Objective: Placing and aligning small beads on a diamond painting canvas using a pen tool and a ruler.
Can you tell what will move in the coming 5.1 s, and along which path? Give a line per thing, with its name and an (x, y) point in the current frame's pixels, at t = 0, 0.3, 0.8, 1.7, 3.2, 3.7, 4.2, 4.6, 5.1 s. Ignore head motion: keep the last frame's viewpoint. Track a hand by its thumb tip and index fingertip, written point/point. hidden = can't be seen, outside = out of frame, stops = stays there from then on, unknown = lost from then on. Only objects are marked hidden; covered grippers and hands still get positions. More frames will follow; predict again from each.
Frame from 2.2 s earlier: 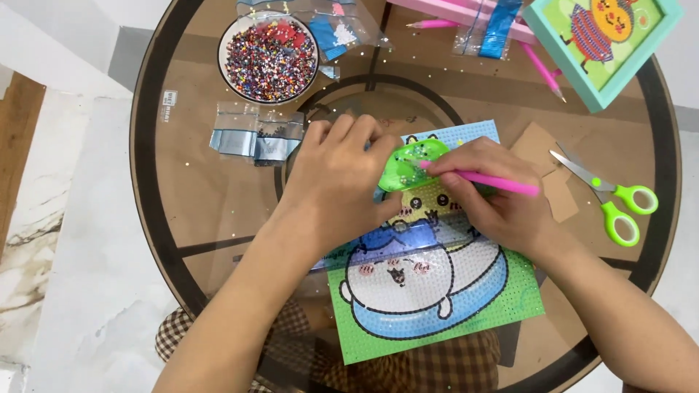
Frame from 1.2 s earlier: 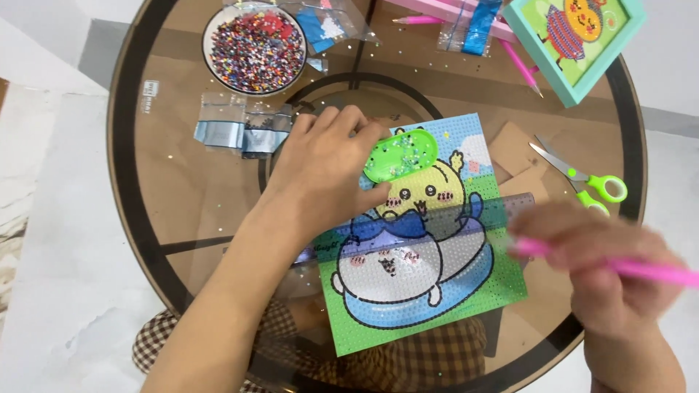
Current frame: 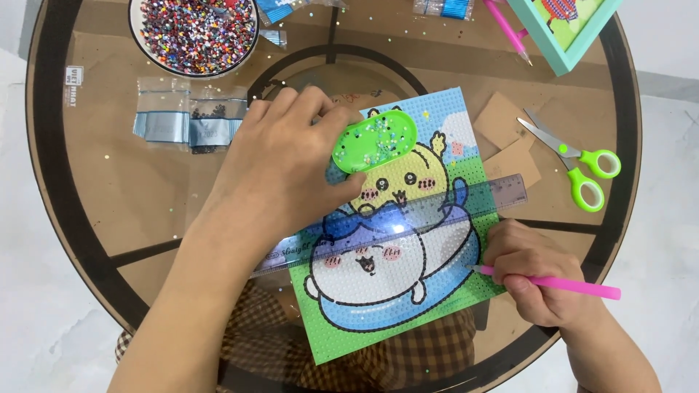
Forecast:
pink diamond painting pen: (546, 281) (549, 280) (544, 283) (574, 227) hidden hidden hidden (479, 116) (446, 130)
green bead tray: (374, 141) (373, 142) (372, 142) (352, 158) (352, 158) (358, 153) (365, 148) (365, 140) (365, 140)
clear purple ruler: (386, 226) (386, 226) (386, 226) (388, 254) (355, 220) (376, 214) stops
left hand: (352, 171)/(350, 111) (352, 171)/(349, 111) (351, 172)/(348, 114) (241, 332)/(257, 301) (249, 330)/(241, 297) (375, 171)/(383, 98) (368, 186)/(345, 117) (354, 169)/(345, 117) (350, 169)/(345, 117)
right hand: (498, 275)/(497, 283) (501, 274)/(499, 282) (495, 276)/(491, 282) (547, 219)/(550, 207) unknown

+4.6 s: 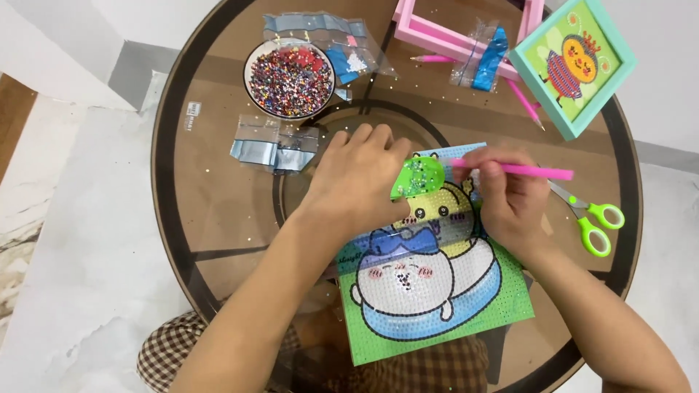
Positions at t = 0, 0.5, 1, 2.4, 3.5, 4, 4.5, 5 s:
pink diamond painting pen: (506, 168) (478, 176) (482, 179) (591, 340) (655, 334) (608, 258) (601, 326) (607, 227)
clear purple ruler: (415, 237) (415, 237) (415, 237) (415, 237) (415, 237) (414, 244) (424, 326) (429, 262)
left hand: (398, 201)/(395, 159) (396, 200)/(395, 159) (396, 200)/(395, 161) (400, 198)/(410, 148) (402, 206)/(404, 152) (310, 324)/(328, 264) outside/(333, 356) (351, 311)/(370, 251)
right hand: (474, 164)/(461, 162) (456, 172)/(443, 175) (460, 173)/(447, 178) (574, 339)/(553, 336) (636, 325)/(617, 309) (554, 247)/(584, 243) (537, 336)/(568, 320) (553, 236)/(581, 218)

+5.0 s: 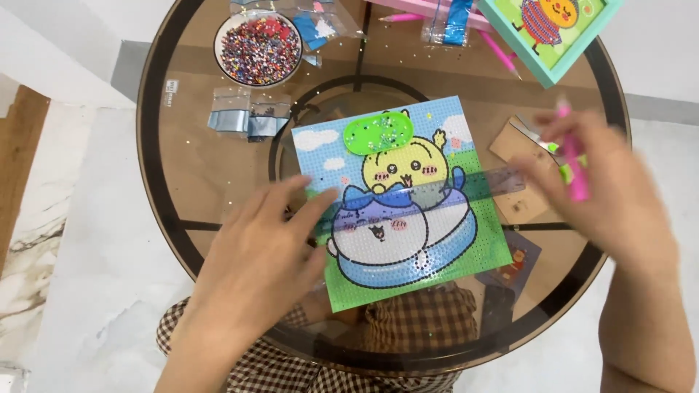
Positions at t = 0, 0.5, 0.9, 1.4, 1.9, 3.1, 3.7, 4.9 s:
pink diamond painting pen: (571, 150) (493, 127) (473, 129) (457, 136) (454, 145) (447, 148) (472, 149) (465, 153)
green bead tray: (378, 133) (376, 131) (388, 132) (391, 138) (391, 141) (392, 144) (386, 136) (386, 138)
left hand: (317, 245)/(330, 188) (364, 160)/(357, 94) (369, 155)/(369, 106) (374, 161)/(371, 119) (373, 157)/(368, 122) (373, 161)/(371, 123) (369, 159)/(361, 118) (367, 161)/(360, 120)
right hand: (520, 166)/(547, 145) (469, 117)/(465, 111) (439, 136)/(437, 124) (427, 141)/(422, 130) (422, 154)/(414, 139) (418, 156)/(408, 142) (448, 166)/(438, 163) (441, 168)/(433, 163)

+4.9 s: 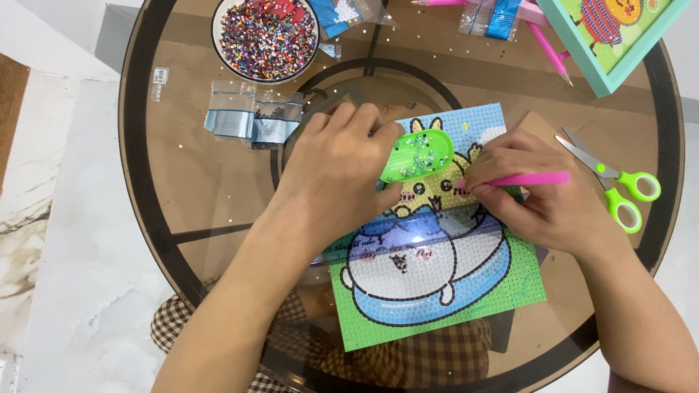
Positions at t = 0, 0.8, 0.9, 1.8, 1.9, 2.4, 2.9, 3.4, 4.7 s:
pink diamond painting pen: (511, 180) (544, 122) (544, 115) (569, 144) (559, 151) (592, 129) (509, 187) (500, 163) (524, 159)
green bead tray: (415, 156) (393, 146) (393, 146) (393, 146) (393, 146) (393, 146) (426, 146) stops
clear purple ruler: (416, 231) (416, 231) (416, 231) (423, 245) (424, 246) (413, 250) stops
left hand: (389, 181)/(385, 134) (363, 186)/(365, 105) (332, 231)/(347, 172) (307, 307)/(326, 270) (306, 316)/(325, 279) (365, 187)/(364, 93) (394, 176)/(404, 120) stops
right hand: (479, 194)/(470, 190) (520, 129)/(513, 121) (518, 150)/(525, 130) (527, 215)/(545, 153) (528, 224)/(543, 161) (523, 139)/(549, 124) (470, 180)/(468, 162) (459, 162)/(457, 148) (485, 166)/(477, 157)

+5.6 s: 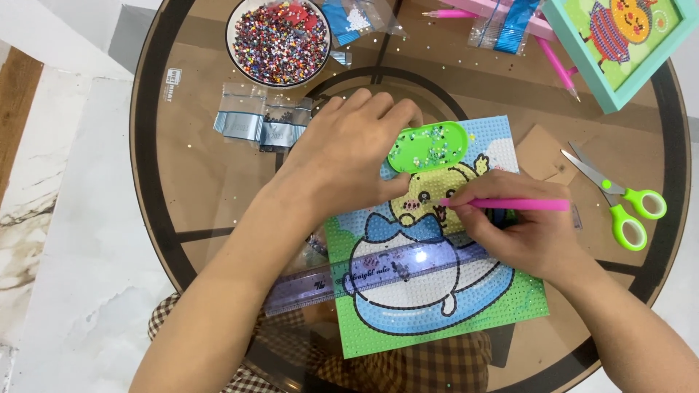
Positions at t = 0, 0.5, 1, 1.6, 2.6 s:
pink diamond painting pen: (502, 203) (502, 201) (556, 184) (583, 131) (560, 118)
green bead tray: (427, 147) (428, 149) (429, 151) (416, 162) (416, 162)
left hand: (395, 172)/(405, 124) (396, 174)/(406, 125) (397, 178)/(407, 128) (394, 166)/(403, 90) (398, 137)/(399, 109)
right hand: (464, 213)/(456, 202) (462, 210)/(455, 200) (499, 192)/(500, 181) (556, 130)/(552, 99) (525, 144)/(529, 91)

